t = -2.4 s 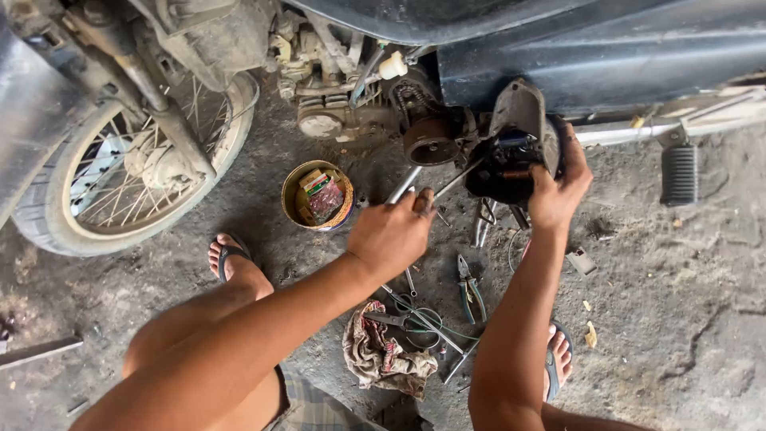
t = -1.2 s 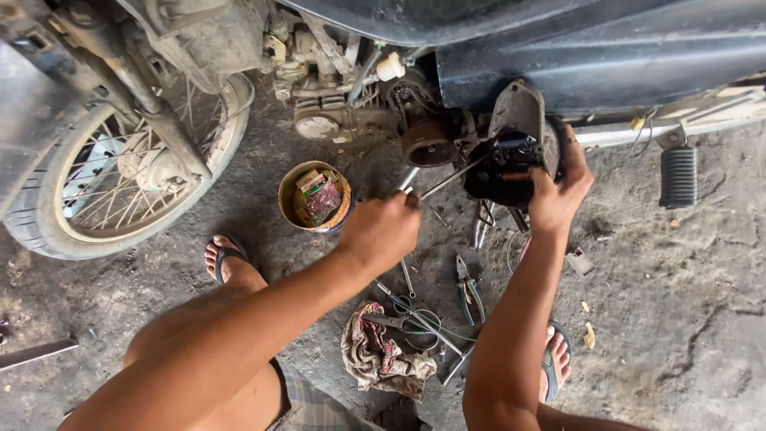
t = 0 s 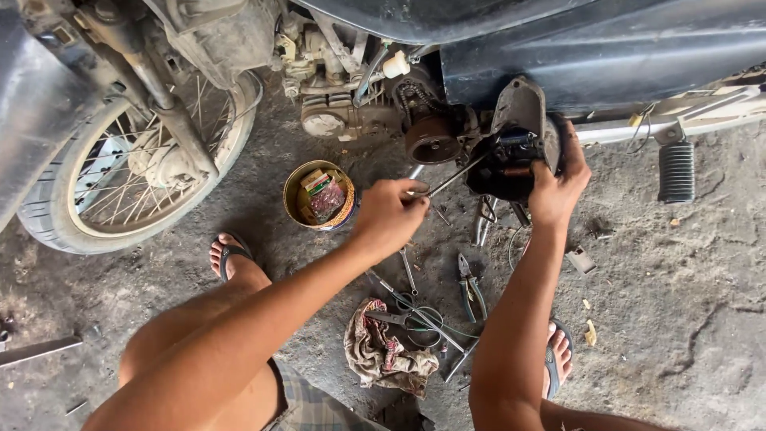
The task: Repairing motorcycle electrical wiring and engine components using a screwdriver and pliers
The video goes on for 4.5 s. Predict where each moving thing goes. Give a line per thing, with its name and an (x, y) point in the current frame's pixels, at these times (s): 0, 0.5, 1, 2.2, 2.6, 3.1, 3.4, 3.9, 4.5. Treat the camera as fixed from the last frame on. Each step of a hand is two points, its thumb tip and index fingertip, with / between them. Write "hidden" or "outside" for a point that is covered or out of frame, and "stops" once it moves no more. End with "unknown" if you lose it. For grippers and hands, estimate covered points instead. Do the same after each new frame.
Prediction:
left hand: (430, 204)/(434, 192) (427, 206)/(432, 202) (417, 213)/(423, 191) (431, 180)/(433, 194) (421, 209)/(416, 206) (430, 196)/(419, 205) (417, 212)/(417, 202) (421, 198)/(420, 196) (422, 206)/(423, 196)
right hand: (532, 167)/(550, 112) (530, 169)/(547, 109) (518, 166)/(541, 111) (530, 168)/(548, 109) (529, 168)/(547, 109) (524, 168)/(543, 108) (528, 170)/(545, 110) (523, 168)/(541, 110) (529, 155)/(574, 108)

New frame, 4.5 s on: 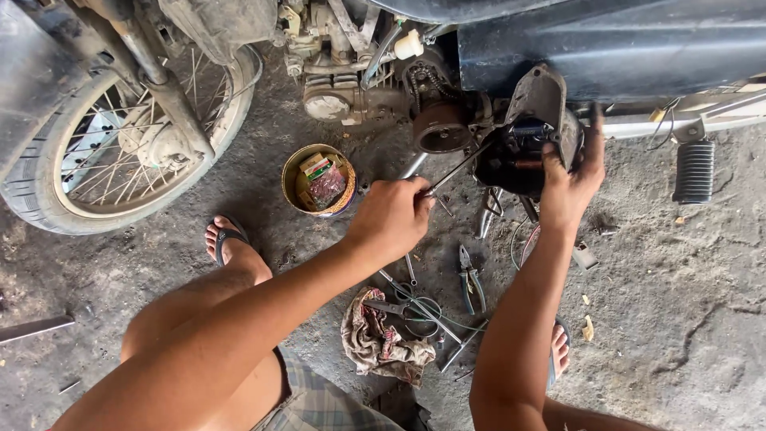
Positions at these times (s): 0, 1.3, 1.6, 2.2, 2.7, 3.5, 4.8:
left hand: (429, 202)/(430, 190) (429, 216)/(426, 200) (434, 215)/(431, 202) (427, 208)/(427, 199) (435, 203)/(437, 193) (437, 204)/(433, 203) (446, 192)/(434, 189)
right hand: (545, 152)/(597, 103) (495, 156)/(502, 148) (497, 155)/(504, 148) (496, 156)/(503, 150) (500, 149)/(502, 146) (551, 170)/(571, 112) (556, 167)/(575, 106)

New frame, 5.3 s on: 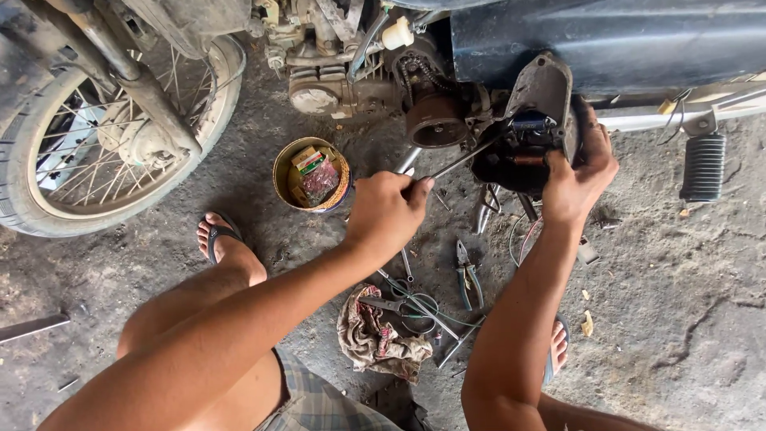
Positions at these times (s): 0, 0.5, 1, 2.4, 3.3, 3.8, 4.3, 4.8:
red-handled screwdriver: (442, 174) (445, 179) (447, 182) (448, 184) (431, 191) (451, 193) (451, 191) (473, 195)
left hand: (428, 186)/(421, 201) (433, 174)/(438, 200) (426, 203)/(429, 187) (435, 200)/(430, 202) (411, 215)/(416, 201) (423, 220)/(426, 209) (420, 233)/(420, 212) (448, 228)/(446, 210)
right hand: (552, 161)/(574, 95) (558, 159)/(577, 96) (554, 157)/(574, 101) (556, 161)/(576, 95) (546, 139)/(602, 100) (491, 159)/(488, 163) (495, 160)/(507, 147) (524, 160)/(540, 147)

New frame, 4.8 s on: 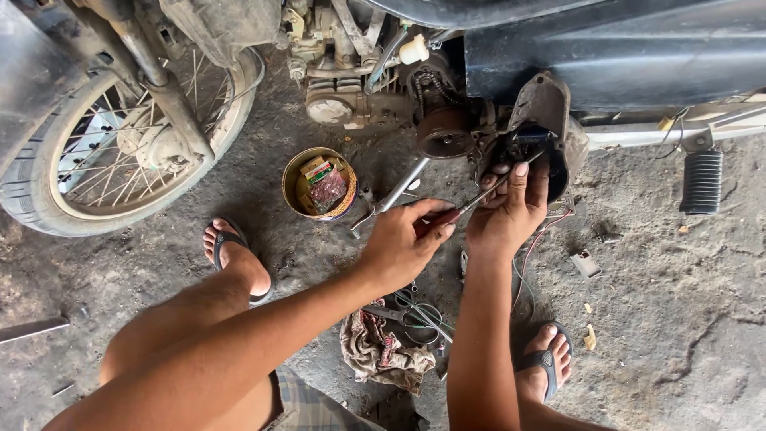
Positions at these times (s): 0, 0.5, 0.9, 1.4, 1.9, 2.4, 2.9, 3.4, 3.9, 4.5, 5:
red-handled screwdriver: (479, 199) (481, 197) (483, 198) (485, 199) (486, 201) (486, 193) (508, 195) stops
left hand: (455, 228)/(453, 212) (450, 224)/(453, 215) (452, 219)/(457, 214) (453, 223)/(460, 215) (453, 223)/(462, 221) (465, 204)/(476, 195) (497, 215)/(492, 212) (482, 240)/(485, 227) (484, 223)/(484, 206) (492, 223)/(488, 225) (505, 232)/(488, 242)
right hand: (528, 167)/(543, 155) (526, 160)/(546, 152) (526, 163)/(549, 153) (528, 164)/(551, 154) (528, 162)/(550, 151) (593, 175)/(578, 175) (560, 155)/(587, 123) (557, 165)/(580, 125) (523, 159)/(589, 123) (555, 169)/(586, 119) (551, 174)/(575, 123)

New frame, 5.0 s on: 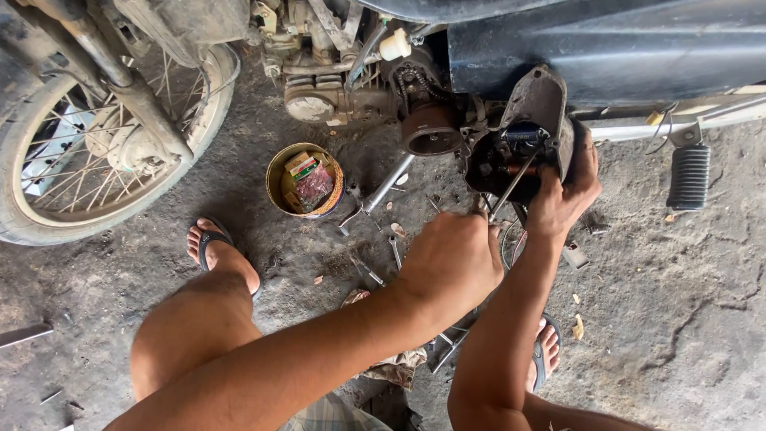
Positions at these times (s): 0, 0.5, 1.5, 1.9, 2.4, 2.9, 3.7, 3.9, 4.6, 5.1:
red-handled screwdriver: (498, 206) (500, 215) (514, 202) (511, 204) (503, 212) (501, 209) (368, 307) (377, 293) (378, 267) (372, 271)
left hand: (497, 241)/(479, 249) (490, 240)/(476, 243) (500, 252)/(492, 268) (506, 253)/(495, 267) (502, 257)/(490, 269) (491, 237)/(478, 253) (356, 285)/(359, 291) (357, 278)/(372, 271) (360, 295)/(356, 285) (344, 303)/(342, 303)
right hand: (543, 173)/(569, 118) (542, 171)/(574, 118) (545, 169)/(569, 121) (560, 169)/(563, 131) (561, 173)/(566, 131) (552, 172)/(560, 135) (650, 187)/(648, 168) (667, 208)/(656, 189) (462, 268)/(467, 268) (406, 306)/(411, 289)

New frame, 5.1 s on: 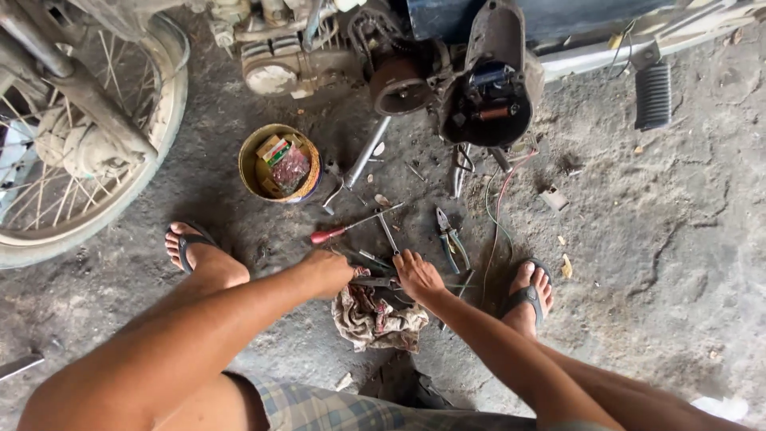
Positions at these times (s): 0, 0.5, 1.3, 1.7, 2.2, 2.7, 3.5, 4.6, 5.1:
bundle of green and red wires: (493, 239) (476, 259) (497, 248) (502, 252) (508, 247) (507, 247) (498, 228) (474, 210) (465, 201)
left hand: (335, 281)/(333, 282) (395, 312)/(393, 311) (449, 332)/(453, 324) (439, 341)/(444, 333) (397, 311)/(436, 278) (410, 266)/(402, 269) (425, 229)/(423, 213) (434, 159)/(434, 141) (452, 122)/(462, 93)
right hand: (398, 278)/(400, 260) (399, 243)/(402, 238) (530, 199)/(519, 200) (539, 150)/(501, 147) (546, 145)/(510, 148) (549, 136)/(506, 132) (547, 129)/(504, 121) (499, 195)/(500, 209) (584, 254)/(583, 242)

